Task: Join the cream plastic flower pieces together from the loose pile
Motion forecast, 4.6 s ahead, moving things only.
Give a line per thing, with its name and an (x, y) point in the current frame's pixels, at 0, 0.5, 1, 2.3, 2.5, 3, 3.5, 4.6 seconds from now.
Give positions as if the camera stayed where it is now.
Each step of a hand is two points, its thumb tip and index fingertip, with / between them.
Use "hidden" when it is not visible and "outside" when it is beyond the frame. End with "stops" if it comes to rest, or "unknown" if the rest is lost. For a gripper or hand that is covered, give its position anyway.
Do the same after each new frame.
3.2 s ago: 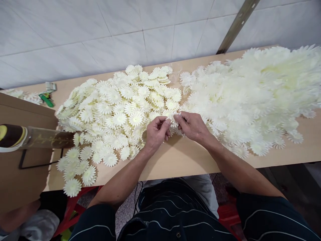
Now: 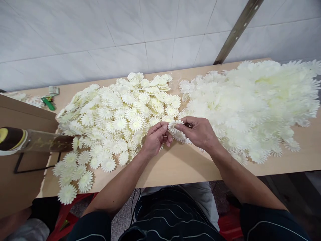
left hand: (171, 125)/(169, 127) (172, 124)/(168, 130) (168, 121)/(164, 128) (177, 129)/(175, 132) (175, 127)/(173, 132) (175, 126)/(171, 130) (174, 127)/(171, 131) (176, 128)/(172, 127)
right hand: (172, 122)/(179, 130) (174, 122)/(175, 124) (179, 118)/(179, 124) (176, 127)/(183, 133) (174, 124)/(189, 133) (173, 124)/(183, 133) (172, 126)/(180, 132) (175, 127)/(184, 134)

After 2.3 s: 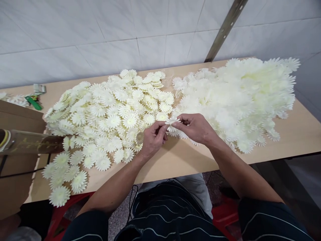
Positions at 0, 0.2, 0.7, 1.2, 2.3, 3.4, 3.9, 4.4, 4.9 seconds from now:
stack of cream plastic flower pieces: (170, 125) (168, 125) (167, 126) (166, 125) (168, 124) (166, 123) (162, 122) (167, 123) (168, 125)
left hand: (170, 124)/(169, 128) (168, 122)/(167, 128) (168, 121)/(164, 126) (167, 122)/(165, 127) (169, 123)/(166, 123) (165, 119)/(160, 125) (163, 123)/(159, 116) (170, 122)/(164, 126) (167, 125)/(165, 128)
right hand: (169, 122)/(176, 128) (167, 119)/(181, 127) (167, 120)/(176, 129) (165, 122)/(173, 127) (169, 123)/(177, 129) (170, 117)/(173, 117) (173, 113)/(175, 113) (169, 117)/(169, 116) (166, 121)/(172, 128)

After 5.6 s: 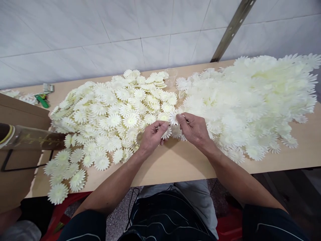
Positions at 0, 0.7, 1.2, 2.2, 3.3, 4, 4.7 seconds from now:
stack of cream plastic flower pieces: (169, 126) (169, 127) (166, 131) (165, 125) (164, 124) (166, 123) (157, 139)
bunch of thin cream flower layers: (175, 118) (178, 118) (180, 117) hidden hidden hidden (229, 111)
left hand: (171, 122)/(170, 127) (167, 125)/(168, 128) (169, 120)/(170, 127) (166, 118)/(162, 125) (163, 118)/(161, 124) (164, 119)/(162, 125) (163, 118)/(160, 121)
right hand: (176, 113)/(183, 127) (165, 122)/(175, 129) (176, 112)/(190, 127) (165, 131)/(174, 131) (164, 126)/(177, 131) (169, 128)/(172, 123) (217, 111)/(218, 111)

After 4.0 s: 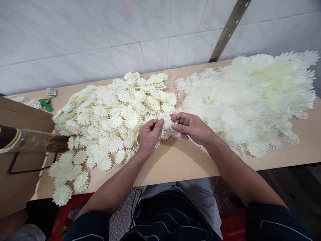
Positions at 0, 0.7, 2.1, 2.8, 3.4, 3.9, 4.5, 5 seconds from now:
stack of cream plastic flower pieces: (166, 123) (158, 139) (164, 132) (166, 135) (165, 135) (165, 136) (165, 139) (162, 136)
bunch of thin cream flower layers: hidden hidden (177, 119) (173, 123) (178, 120) (177, 121) (174, 125) (175, 121)
left hand: (164, 119)/(162, 125) (163, 118)/(160, 122) (169, 120)/(169, 124) (171, 125)/(168, 130) (170, 122)/(171, 127) (170, 124)/(167, 126) (172, 123)/(170, 132) (167, 119)/(168, 123)
right hand: (169, 127)/(172, 122) (215, 109)/(216, 109) (176, 116)/(186, 125) (168, 122)/(173, 127) (171, 119)/(185, 130) (167, 126)/(177, 127) (170, 123)/(174, 126) (174, 120)/(181, 130)

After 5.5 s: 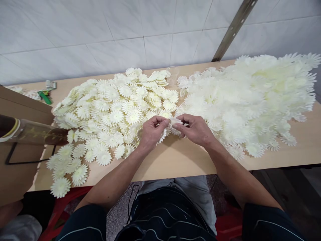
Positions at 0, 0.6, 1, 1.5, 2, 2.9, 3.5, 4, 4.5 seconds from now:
left hand: (173, 120)/(167, 122) (173, 119)/(169, 121) (170, 119)/(167, 122) (172, 119)/(169, 122) (172, 120)/(170, 122) (165, 114)/(167, 119) (176, 122)/(173, 123) (173, 121)/(169, 123) (174, 120)/(170, 123)
right hand: (170, 124)/(175, 126) (172, 120)/(180, 128) (169, 120)/(177, 130) (168, 122)/(184, 132) (170, 121)/(172, 123) (173, 119)/(177, 124) (169, 126)/(185, 131) (173, 122)/(175, 127) (169, 121)/(184, 131)

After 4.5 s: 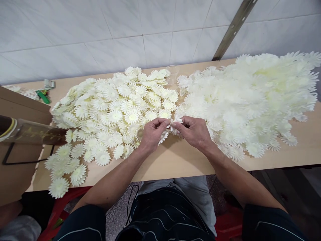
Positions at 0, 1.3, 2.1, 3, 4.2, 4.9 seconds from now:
stack of cream plastic flower pieces: (165, 134) (166, 134) (166, 132) (163, 116) (173, 124) (162, 129)
bunch of thin cream flower layers: (176, 122) (176, 121) (174, 123) (188, 115) (181, 113) (177, 113)
left hand: (173, 120)/(170, 123) (174, 124)/(174, 121) (168, 121)/(168, 122) (160, 114)/(159, 115) (173, 120)/(178, 118) (164, 116)/(166, 116)
right hand: (168, 121)/(184, 131) (171, 124)/(177, 129) (175, 122)/(176, 126) (188, 113)/(187, 118) (169, 108)/(177, 118) (172, 112)/(175, 112)

